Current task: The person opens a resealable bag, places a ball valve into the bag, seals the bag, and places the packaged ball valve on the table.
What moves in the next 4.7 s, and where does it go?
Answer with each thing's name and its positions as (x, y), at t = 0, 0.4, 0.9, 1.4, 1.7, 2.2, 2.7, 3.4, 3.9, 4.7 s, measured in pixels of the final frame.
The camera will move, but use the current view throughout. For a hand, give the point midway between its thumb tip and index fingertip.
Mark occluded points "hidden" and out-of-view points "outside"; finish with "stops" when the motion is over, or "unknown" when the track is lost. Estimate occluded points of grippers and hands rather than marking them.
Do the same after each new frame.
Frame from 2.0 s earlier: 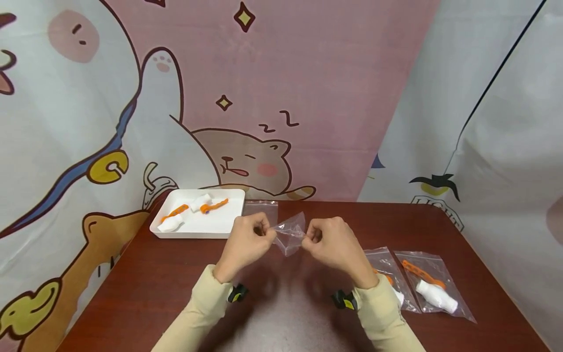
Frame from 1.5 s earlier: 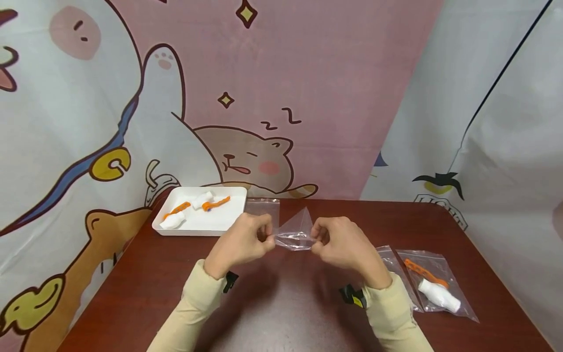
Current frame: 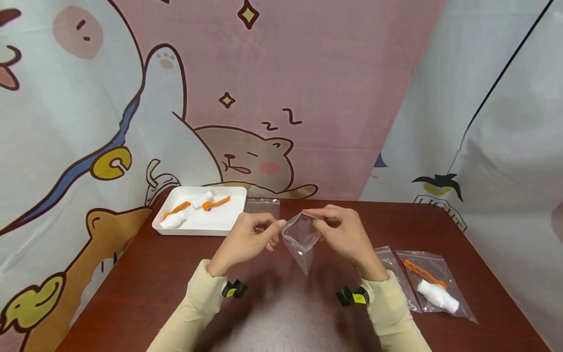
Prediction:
white ball valve with orange handle: (203, 201) (203, 201) (203, 201) (203, 201) (211, 201) (212, 201) (213, 200) (213, 202) (212, 198) (219, 198)
left hand: (290, 231) (272, 222) (245, 210) (227, 200) (218, 201) (215, 206) (214, 205) (214, 207) (215, 202) (225, 200)

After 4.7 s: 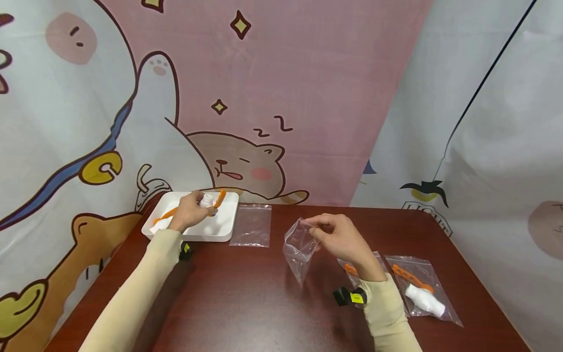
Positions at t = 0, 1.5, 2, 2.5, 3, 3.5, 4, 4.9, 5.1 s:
clear resealable plastic bag: (299, 249) (298, 251) (298, 252) (298, 255) (296, 262) (300, 265) (306, 263) (311, 255) (309, 255)
white ball valve with orange handle: (208, 201) (251, 206) (267, 204) (278, 209) (292, 222) (298, 229) (298, 235) (301, 243) (303, 246)
left hand: (217, 205) (261, 210) (280, 208) (294, 215) (307, 230) (311, 237) (309, 241) (308, 239) (305, 237)

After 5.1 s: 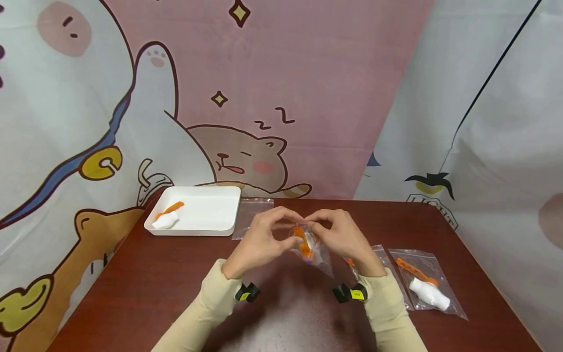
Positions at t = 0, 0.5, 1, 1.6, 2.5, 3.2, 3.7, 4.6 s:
clear resealable plastic bag: (312, 250) (299, 257) (287, 244) (282, 240) (296, 251) (299, 239) (297, 238) (288, 242)
white ball valve with orange handle: (306, 244) (298, 261) (279, 251) (280, 253) (297, 265) (296, 253) (296, 253) (287, 251)
left hand: (309, 232) (300, 233) (285, 222) (274, 214) (274, 240) (285, 225) (284, 220) (296, 223)
right hand: (312, 224) (304, 233) (307, 239) (311, 246) (320, 234) (328, 225) (327, 223) (309, 226)

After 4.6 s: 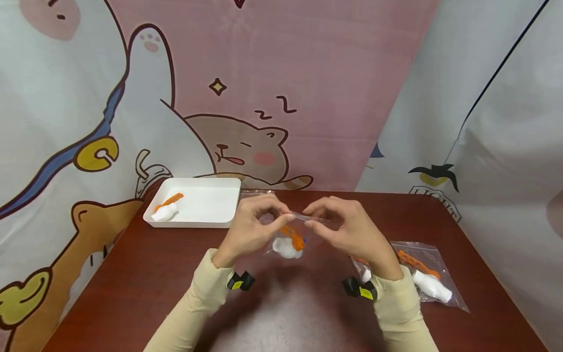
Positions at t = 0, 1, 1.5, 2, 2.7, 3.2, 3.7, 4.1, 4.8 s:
left hand: (298, 218) (302, 221) (300, 220) (306, 224) (298, 220) (293, 216) (290, 213) (286, 210) (298, 219)
right hand: (312, 221) (307, 226) (310, 225) (309, 226) (314, 224) (319, 223) (324, 220) (331, 219) (320, 225)

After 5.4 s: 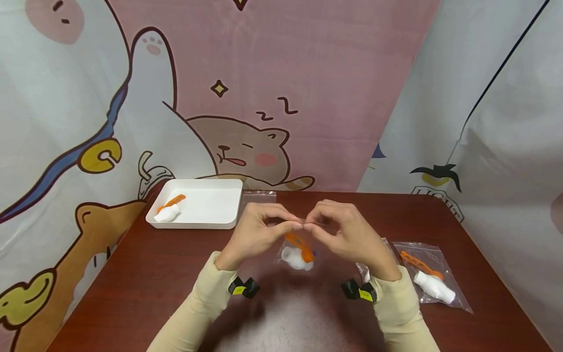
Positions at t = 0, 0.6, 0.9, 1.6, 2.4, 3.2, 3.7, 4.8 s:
clear resealable plastic bag: (299, 247) (302, 247) (297, 245) (290, 243) (275, 251) hidden (338, 253) (338, 278)
white ball valve with orange handle: (298, 257) (295, 255) (291, 251) (284, 247) (285, 247) (313, 249) (334, 253) (336, 284)
left hand: (308, 226) (303, 221) (297, 218) (285, 210) (284, 205) (275, 199) (241, 209) (235, 224)
right hand: (313, 230) (315, 227) (319, 225) (332, 222) (314, 217) (329, 203) (349, 210) (347, 246)

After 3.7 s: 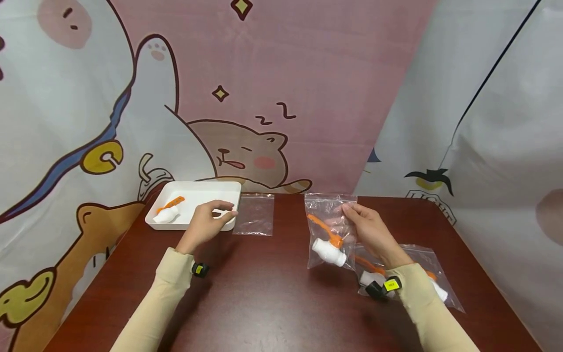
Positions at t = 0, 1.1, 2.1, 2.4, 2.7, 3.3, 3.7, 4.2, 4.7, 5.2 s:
clear resealable plastic bag: (331, 232) (332, 266) (319, 271) stops
white ball valve with orange handle: (330, 251) (332, 282) stops
clear resealable plastic bag: (254, 214) (254, 214) (254, 214) (254, 214) (254, 214) (253, 214) (255, 217) (260, 223) (263, 229) (264, 229)
left hand: (240, 210) (234, 225) stops
right hand: (345, 211) (343, 247) (326, 226) (297, 226) (275, 229) (260, 230) (263, 235) (271, 245) (276, 242) (287, 210)

